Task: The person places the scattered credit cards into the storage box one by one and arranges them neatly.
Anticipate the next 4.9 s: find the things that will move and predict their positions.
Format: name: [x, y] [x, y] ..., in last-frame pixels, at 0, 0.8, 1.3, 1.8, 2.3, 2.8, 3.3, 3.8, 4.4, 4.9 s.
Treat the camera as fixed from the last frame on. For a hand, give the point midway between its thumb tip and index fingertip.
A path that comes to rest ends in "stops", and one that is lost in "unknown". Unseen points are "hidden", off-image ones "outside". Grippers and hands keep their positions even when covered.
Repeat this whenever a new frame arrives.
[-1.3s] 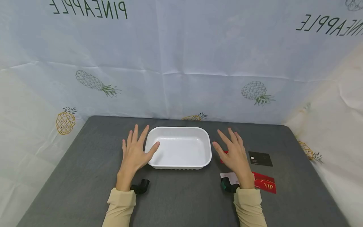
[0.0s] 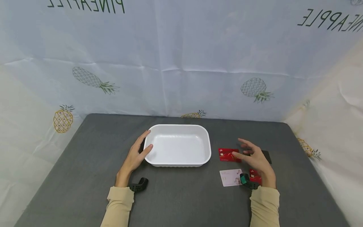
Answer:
red VIP card: [230, 155] [230, 155] [232, 155] [231, 154] [225, 138] [187, 133] [174, 134] [169, 139] [166, 143] [163, 143]
right hand: [238, 149] [236, 158] [237, 158] [234, 157] [228, 140] [190, 136] [175, 137] [170, 141] [166, 144] [163, 145]

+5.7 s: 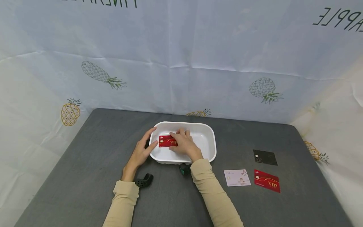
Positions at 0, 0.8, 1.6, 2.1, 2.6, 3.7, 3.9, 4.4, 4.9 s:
right hand: [168, 142] [171, 140] [193, 148] [219, 155] [240, 168] [237, 181] [237, 181] [236, 181] [235, 179]

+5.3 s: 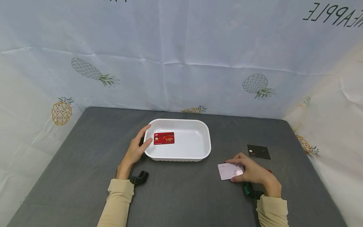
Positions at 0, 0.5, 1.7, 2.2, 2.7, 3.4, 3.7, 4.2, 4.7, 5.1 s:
pale pink card: [231, 171] [231, 163] [224, 144] [211, 135] [195, 134] [189, 136] stops
right hand: [229, 174] [229, 165] [223, 147] [209, 137] [192, 137] [186, 139] stops

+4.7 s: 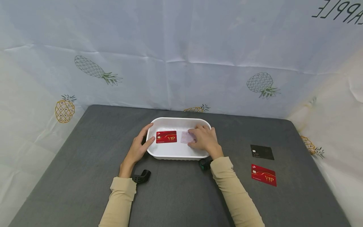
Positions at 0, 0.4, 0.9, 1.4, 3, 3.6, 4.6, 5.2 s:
right hand: [188, 139] [188, 137] [188, 136] [191, 135] [235, 143] [257, 150] [261, 154] [262, 155]

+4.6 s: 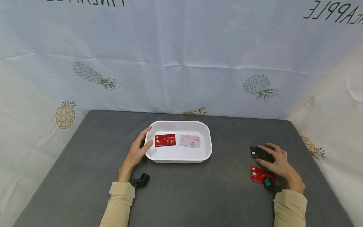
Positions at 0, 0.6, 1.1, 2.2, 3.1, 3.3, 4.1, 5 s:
black card: [262, 153] [262, 153] [262, 155] [258, 154] [250, 152] [247, 149] [224, 140] [201, 141]
right hand: [261, 156] [262, 156] [259, 156] [255, 156] [247, 153] [244, 151] [221, 142] [199, 143]

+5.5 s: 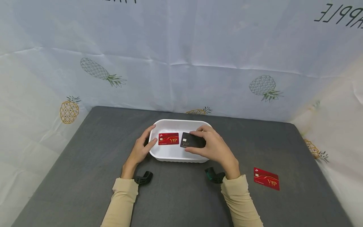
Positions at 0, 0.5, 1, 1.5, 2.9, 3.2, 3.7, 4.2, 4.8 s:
black card: [193, 141] [176, 143] [168, 148] stops
right hand: [188, 144] [171, 146] [162, 151] [161, 155] [160, 152] [159, 151] [157, 148] [160, 147] [168, 145]

